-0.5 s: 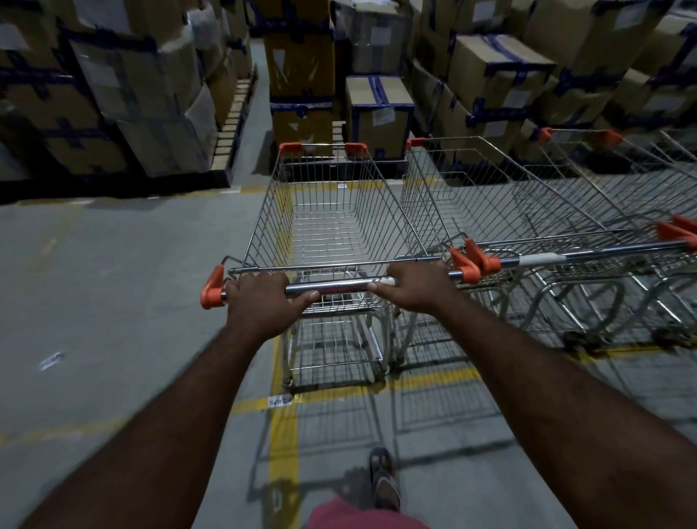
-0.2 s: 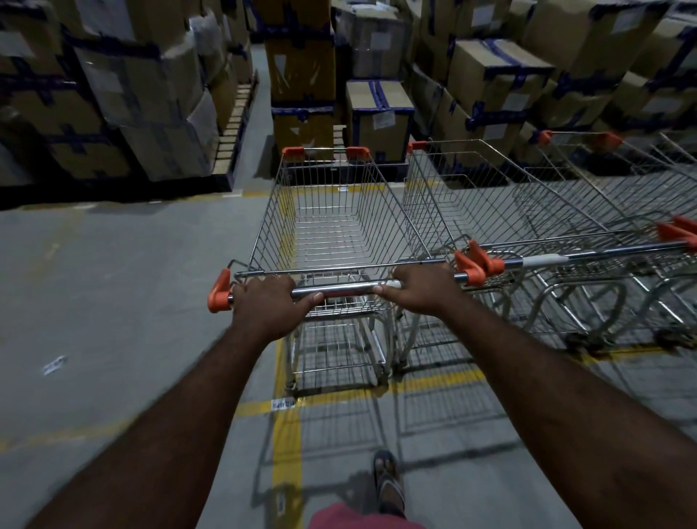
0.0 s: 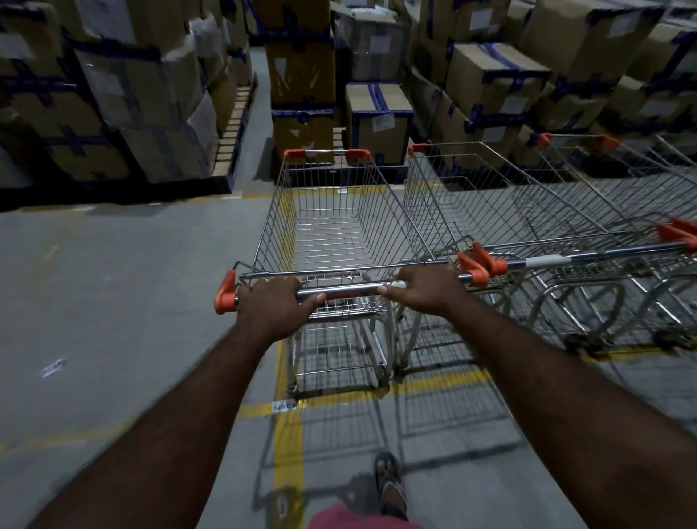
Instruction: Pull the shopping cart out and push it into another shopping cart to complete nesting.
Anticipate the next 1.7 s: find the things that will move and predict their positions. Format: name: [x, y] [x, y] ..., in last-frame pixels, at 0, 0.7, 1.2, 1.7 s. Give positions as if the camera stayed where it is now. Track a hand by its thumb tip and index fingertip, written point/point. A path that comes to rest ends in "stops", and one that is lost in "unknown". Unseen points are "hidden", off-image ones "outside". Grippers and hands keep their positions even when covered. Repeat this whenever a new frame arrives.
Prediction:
left hand: [325, 290]/[297, 302] [316, 282]/[297, 299] [299, 252]/[291, 258] [290, 237]/[282, 240]
right hand: [378, 284]/[396, 288] [374, 269]/[399, 283] [324, 249]/[349, 266] [297, 257]/[319, 262]

